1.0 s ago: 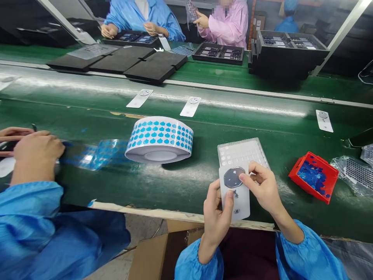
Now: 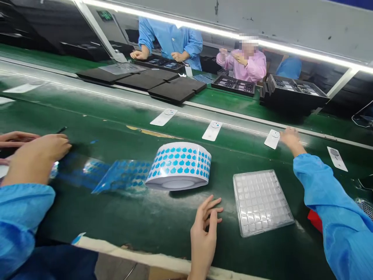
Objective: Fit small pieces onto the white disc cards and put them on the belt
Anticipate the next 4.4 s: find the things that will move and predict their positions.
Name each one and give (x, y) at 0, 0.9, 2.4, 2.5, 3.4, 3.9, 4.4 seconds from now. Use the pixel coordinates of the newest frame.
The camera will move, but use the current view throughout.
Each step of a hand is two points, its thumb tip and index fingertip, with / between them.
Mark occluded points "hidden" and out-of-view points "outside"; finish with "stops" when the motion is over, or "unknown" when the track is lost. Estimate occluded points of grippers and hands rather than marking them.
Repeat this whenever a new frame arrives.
white card with grey disc: (212, 131) hidden (304, 268) (303, 266) (230, 221) (226, 219) (226, 218)
left hand: (212, 208)/(212, 198) (215, 210)/(216, 203) (275, 241)/(273, 231) (274, 241)/(272, 231) (228, 212)/(220, 202) (225, 208)/(213, 196) (226, 209)/(214, 197)

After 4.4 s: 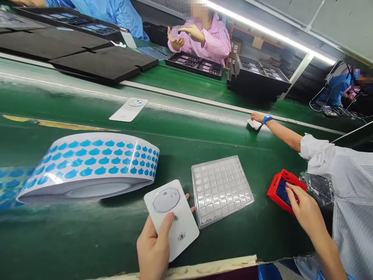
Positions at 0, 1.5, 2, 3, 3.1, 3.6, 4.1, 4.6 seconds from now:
white card with grey disc: (172, 219) (173, 222) (199, 219) (206, 221) (208, 221) (210, 220) (244, 141) (248, 132)
left hand: (176, 207)/(168, 196) (176, 213)/(181, 202) (199, 212)/(205, 205) (208, 216)/(214, 200) (208, 217)/(215, 203) (210, 210)/(214, 200) (175, 198)/(174, 188) (178, 197)/(182, 189)
right hand: (289, 191)/(285, 187) (211, 190)/(214, 190) (211, 198)/(214, 195) (213, 200)/(219, 198) (213, 201)/(221, 197) (216, 199)/(226, 201) (244, 134)/(248, 142) (255, 125)/(253, 132)

